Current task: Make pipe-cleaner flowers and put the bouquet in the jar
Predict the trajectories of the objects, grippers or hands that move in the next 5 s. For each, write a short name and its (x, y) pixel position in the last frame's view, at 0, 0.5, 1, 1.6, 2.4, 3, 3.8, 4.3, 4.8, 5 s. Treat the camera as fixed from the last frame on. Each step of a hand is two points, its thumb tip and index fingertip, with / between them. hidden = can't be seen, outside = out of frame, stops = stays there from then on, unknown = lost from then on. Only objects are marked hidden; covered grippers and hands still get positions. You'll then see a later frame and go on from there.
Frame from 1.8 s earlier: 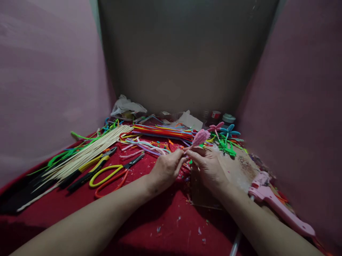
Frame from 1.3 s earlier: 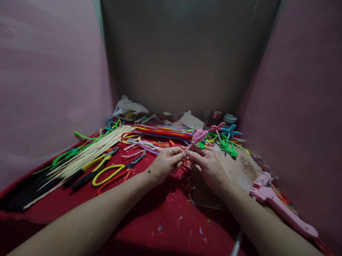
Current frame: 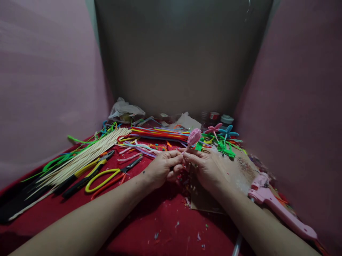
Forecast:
left hand: (184, 156)/(183, 162) (186, 162)/(184, 164) (183, 154)/(181, 160) (185, 160)/(183, 166) (185, 159)/(186, 166) (186, 154)/(184, 162) (185, 156)/(185, 167) (182, 163)/(183, 169) (185, 157)/(183, 164) (184, 156)/(184, 163)

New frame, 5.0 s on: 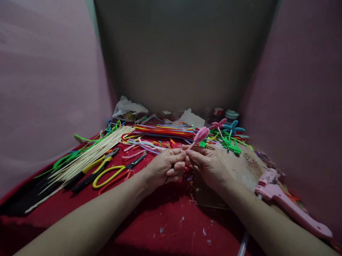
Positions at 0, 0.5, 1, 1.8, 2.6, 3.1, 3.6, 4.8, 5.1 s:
left hand: (188, 152)/(187, 159) (186, 158)/(187, 164) (192, 155)/(189, 164) (189, 156)/(190, 165) (188, 152)/(186, 157) (192, 159)/(188, 164) (188, 153)/(187, 160) (187, 152)/(186, 158) (189, 154)/(189, 161)

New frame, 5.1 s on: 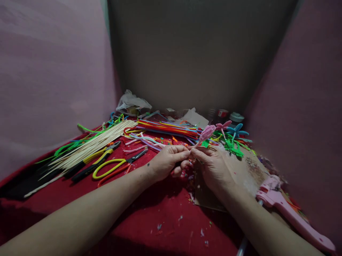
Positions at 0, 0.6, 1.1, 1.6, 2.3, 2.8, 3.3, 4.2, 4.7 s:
right hand: (194, 150)/(193, 150) (191, 151)/(186, 149) (193, 150)/(190, 149) (191, 152)/(187, 152) (192, 149)/(188, 155) (192, 151)/(188, 147) (194, 151)/(194, 149) (192, 149)/(191, 149) (190, 151)/(185, 149)

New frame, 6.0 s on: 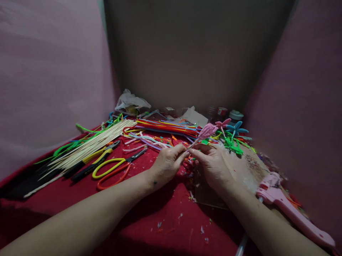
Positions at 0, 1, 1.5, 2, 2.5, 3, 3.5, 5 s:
left hand: (190, 154)/(189, 158) (183, 144)/(186, 154) (188, 150)/(185, 159) (193, 153)/(188, 153) (184, 152)/(184, 158) (190, 152)/(187, 155) (189, 152)/(189, 159) (193, 154)/(191, 156)

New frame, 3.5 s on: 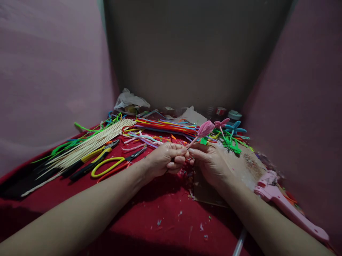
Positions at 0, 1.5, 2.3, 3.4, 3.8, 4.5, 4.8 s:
pink pipe-cleaner tulip: (204, 131) (207, 129) (207, 129) (251, 114) (236, 118) (219, 126) (216, 124)
green pipe-cleaner leaf: (204, 141) (204, 141) (204, 141) (203, 143) (196, 138) (210, 125) (207, 126)
small roll of floral tape: hidden hidden hidden (223, 135) (216, 143) (206, 151) hidden
left hand: (188, 151)/(189, 157) (192, 153)/(190, 155) (190, 152)/(192, 155) (198, 147)/(196, 151) (186, 145)/(181, 144) (197, 145)/(194, 147) (198, 148)/(196, 149)
right hand: (190, 152)/(188, 150) (191, 147)/(191, 149) (190, 148)/(187, 147) (227, 127)/(224, 125) (217, 133)/(214, 132) (199, 142)/(198, 142) (200, 143)/(198, 145)

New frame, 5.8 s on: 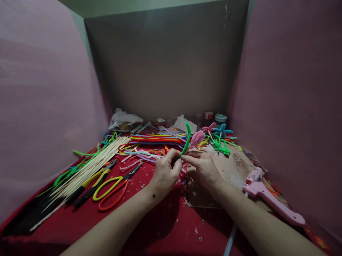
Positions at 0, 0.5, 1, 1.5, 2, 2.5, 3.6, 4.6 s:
pink pipe-cleaner tulip: (197, 139) (194, 138) (190, 132) (191, 136) (196, 136) (192, 133) (198, 135) (197, 140)
green pipe-cleaner leaf: (188, 139) (185, 139) (191, 142) (196, 143) (200, 145) (197, 140) (187, 140) (186, 139)
left hand: (182, 160)/(182, 162) (179, 158)/(179, 162) (181, 158)/(179, 160) (183, 162)/(183, 165) (180, 160)/(182, 161) (180, 158)/(177, 162) (181, 159)/(178, 167) (179, 161)/(176, 171)

